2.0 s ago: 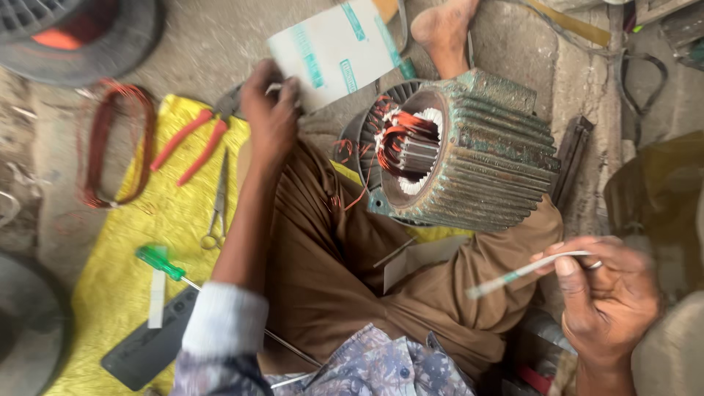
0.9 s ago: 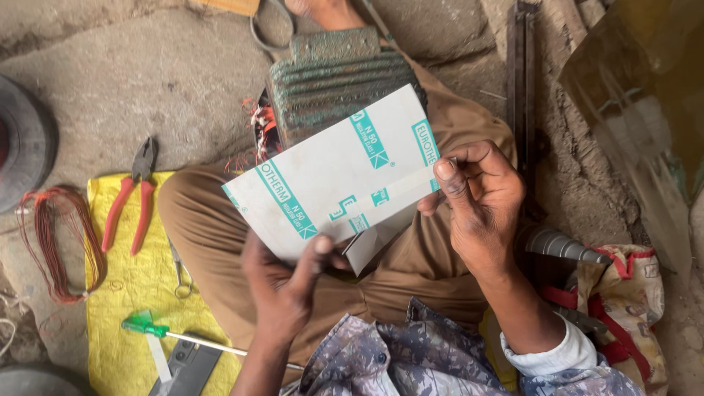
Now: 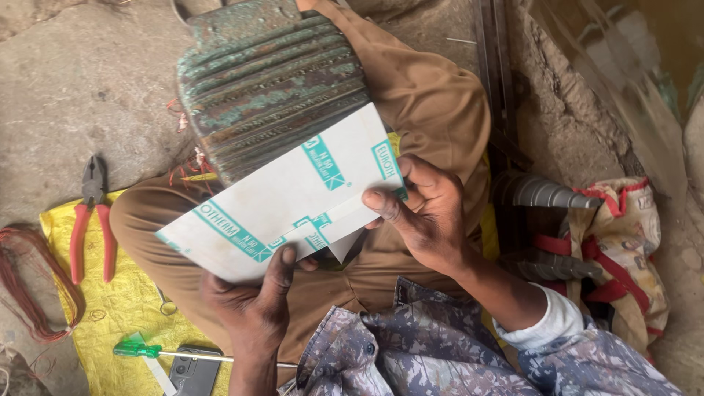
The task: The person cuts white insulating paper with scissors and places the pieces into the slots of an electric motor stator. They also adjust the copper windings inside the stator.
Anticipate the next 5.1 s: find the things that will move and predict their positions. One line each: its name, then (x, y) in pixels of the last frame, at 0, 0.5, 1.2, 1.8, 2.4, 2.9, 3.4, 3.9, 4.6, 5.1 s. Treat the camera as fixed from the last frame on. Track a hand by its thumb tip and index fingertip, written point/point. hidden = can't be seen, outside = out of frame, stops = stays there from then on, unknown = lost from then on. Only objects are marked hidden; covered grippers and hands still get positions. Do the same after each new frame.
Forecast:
white insulating paper sheet with teal print: (292, 200) (290, 193) (285, 192) (293, 193) (294, 196) (354, 188) (372, 162) (343, 149) (363, 150) (368, 155)
narrow white insulating paper strip: (341, 213) (338, 210) (337, 209) (344, 212) (343, 214) (388, 210) (400, 188) (387, 178) (407, 170) (418, 178)
steel scissors: (163, 299) (163, 299) (163, 299) (163, 299) (163, 299) (163, 299) hidden hidden (217, 285) (344, 276)
left hand: (288, 248)/(275, 230) (288, 245)/(267, 228) (280, 242)/(276, 230) (288, 247)/(282, 233) (290, 247)/(281, 233) (314, 245)/(312, 229) (80, 308)/(67, 298) (141, 299)/(125, 297) (222, 351)/(265, 294) (368, 343)/(310, 272)
right hand: (371, 198)/(370, 192) (373, 190)/(365, 177) (368, 187)/(363, 179) (374, 191)/(371, 184) (374, 191)/(368, 184) (347, 220)/(341, 212) (351, 204)/(349, 190) (352, 179)/(344, 191) (357, 190)/(351, 186) (360, 197)/(347, 189)

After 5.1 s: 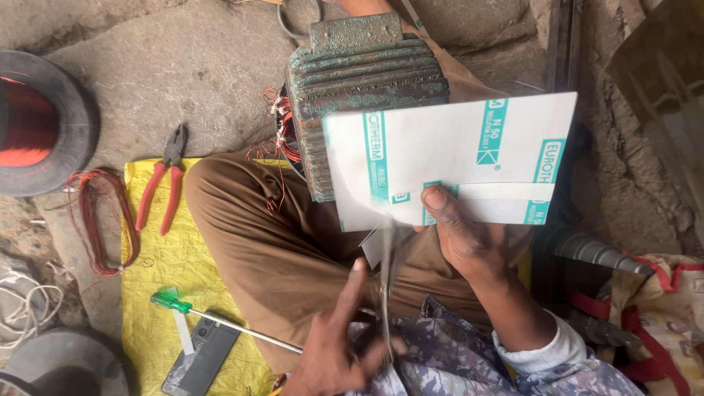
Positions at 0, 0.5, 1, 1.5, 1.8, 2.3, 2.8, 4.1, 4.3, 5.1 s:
white insulating paper sheet with teal print: (449, 163) (451, 166) (459, 168) (468, 164) (472, 164) (481, 160) (468, 171) (471, 189) (431, 209) (254, 218)
narrow white insulating paper strip: (489, 192) (486, 192) (491, 198) (498, 198) (499, 199) (509, 203) (498, 212) (473, 216) (440, 233) (423, 230)
steel scissors: (387, 275) (395, 273) (389, 252) (395, 251) (398, 251) (399, 254) (395, 241) (227, 247) (242, 251) (130, 251)
small white insulating paper offcut: hidden hidden hidden hidden hidden hidden hidden (230, 321) (212, 253) hidden
left hand: (397, 342)/(361, 260) (396, 333)/(381, 251) (379, 308)/(372, 234) (384, 311)/(381, 231) (386, 311)/(384, 231) (382, 306)/(386, 238) (379, 303)/(382, 239) (317, 322)/(279, 244) (333, 285)/(299, 230) (190, 257)/(169, 236)
right hand: (429, 200)/(425, 186) (430, 195)/(427, 188) (430, 204)/(425, 197) (443, 201)/(449, 187) (450, 198)/(453, 182) (460, 197)/(476, 159) (446, 206)/(450, 183) (428, 217)/(432, 196) (396, 245)/(396, 213) (392, 240)/(383, 238)

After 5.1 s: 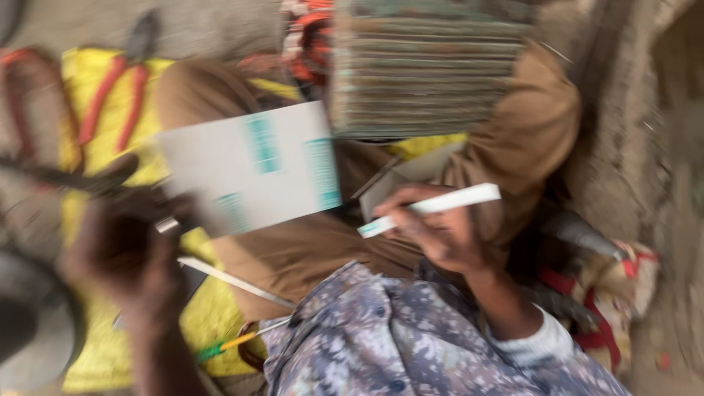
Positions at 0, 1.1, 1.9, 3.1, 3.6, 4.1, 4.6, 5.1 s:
white insulating paper sheet with teal print: (251, 168) (220, 225) stops
narrow white insulating paper strip: (431, 207) (354, 229) (392, 206) (399, 206) (389, 215) (389, 210) (392, 210) (383, 212)
steel scissors: (93, 185) (261, 212) (376, 228) (359, 226) (366, 229) (348, 221) (368, 225) (367, 220)
left hand: (169, 204)/(142, 176) (333, 246)/(319, 218) (364, 301)/(362, 228) (355, 298)/(347, 220) (354, 293)/(354, 219) (356, 289)/(338, 218) (361, 294)/(353, 219) (362, 288)/(352, 211)
right hand: (398, 214)/(386, 211) (365, 236)/(359, 211) (400, 202)/(392, 200) (410, 204)/(394, 201) (394, 217)/(380, 210) (392, 219)/(379, 207) (393, 217)/(380, 199) (387, 221)/(387, 200)

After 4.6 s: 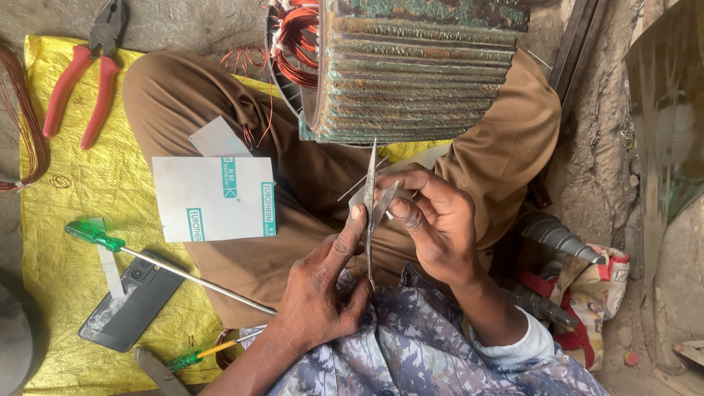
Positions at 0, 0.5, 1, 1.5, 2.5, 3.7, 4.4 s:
narrow white insulating paper strip: (396, 196) (387, 198) (382, 200) (370, 195) hidden (387, 236) (385, 240)
steel scissors: (371, 209) (372, 205) (373, 200) (237, 196) outside stops
left hand: (360, 282)/(355, 204) (361, 276)/(354, 195) (354, 282)/(353, 197) (282, 256)/(227, 192) (349, 211)/(333, 206) (368, 232)/(374, 218) (371, 248)/(375, 228)
right hand: (397, 203)/(385, 184) (391, 208)/(392, 185) (386, 207)/(386, 186) (380, 203)/(374, 181) (372, 205)/(367, 197) (390, 210)/(386, 199) (391, 216)/(391, 204)

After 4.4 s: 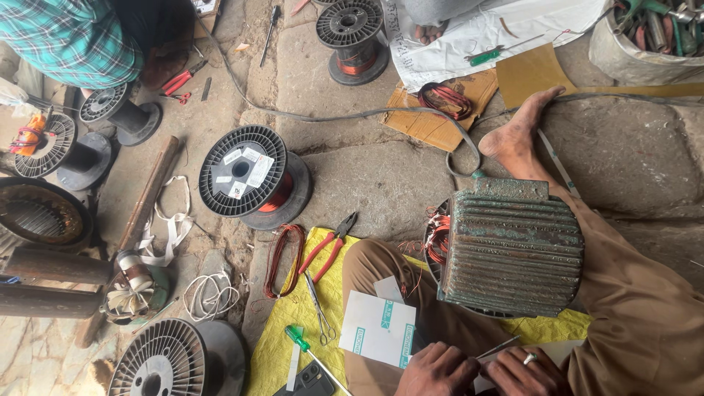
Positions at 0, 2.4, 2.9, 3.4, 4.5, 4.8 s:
narrow white insulating paper strip: (483, 383) hidden hidden hidden (430, 286) hidden
left hand: (468, 380)/(472, 361) (469, 350)/(477, 346) (471, 349)/(467, 345) (472, 348)/(481, 344) (404, 321)/(420, 280) (434, 221)/(435, 212)

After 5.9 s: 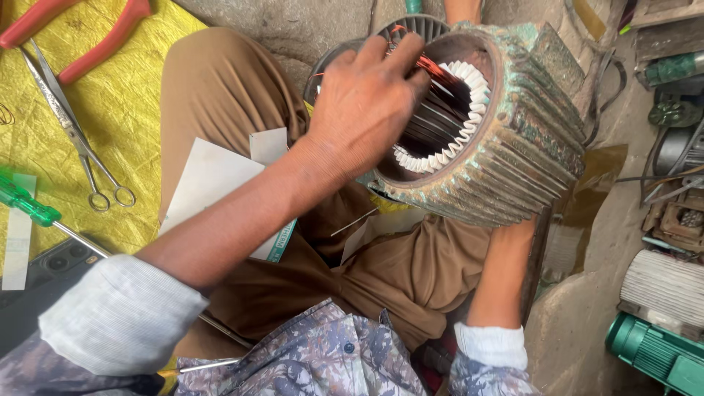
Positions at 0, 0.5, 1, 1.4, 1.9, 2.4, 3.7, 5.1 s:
left hand: (409, 92)/(416, 76) (410, 94)/(411, 81) (400, 76)/(420, 54) (402, 80)/(425, 57) (405, 67)/(434, 26) (431, 97)/(445, 64) (450, 81)/(487, 33) (433, 66)/(431, 57)
right hand: (505, 141)/(518, 117) (491, 155)/(506, 131) (515, 135)/(535, 105) (497, 155)/(518, 125) (569, 119)/(602, 77) (504, 151)/(528, 115) (512, 87)/(533, 66) (493, 136)/(504, 113)

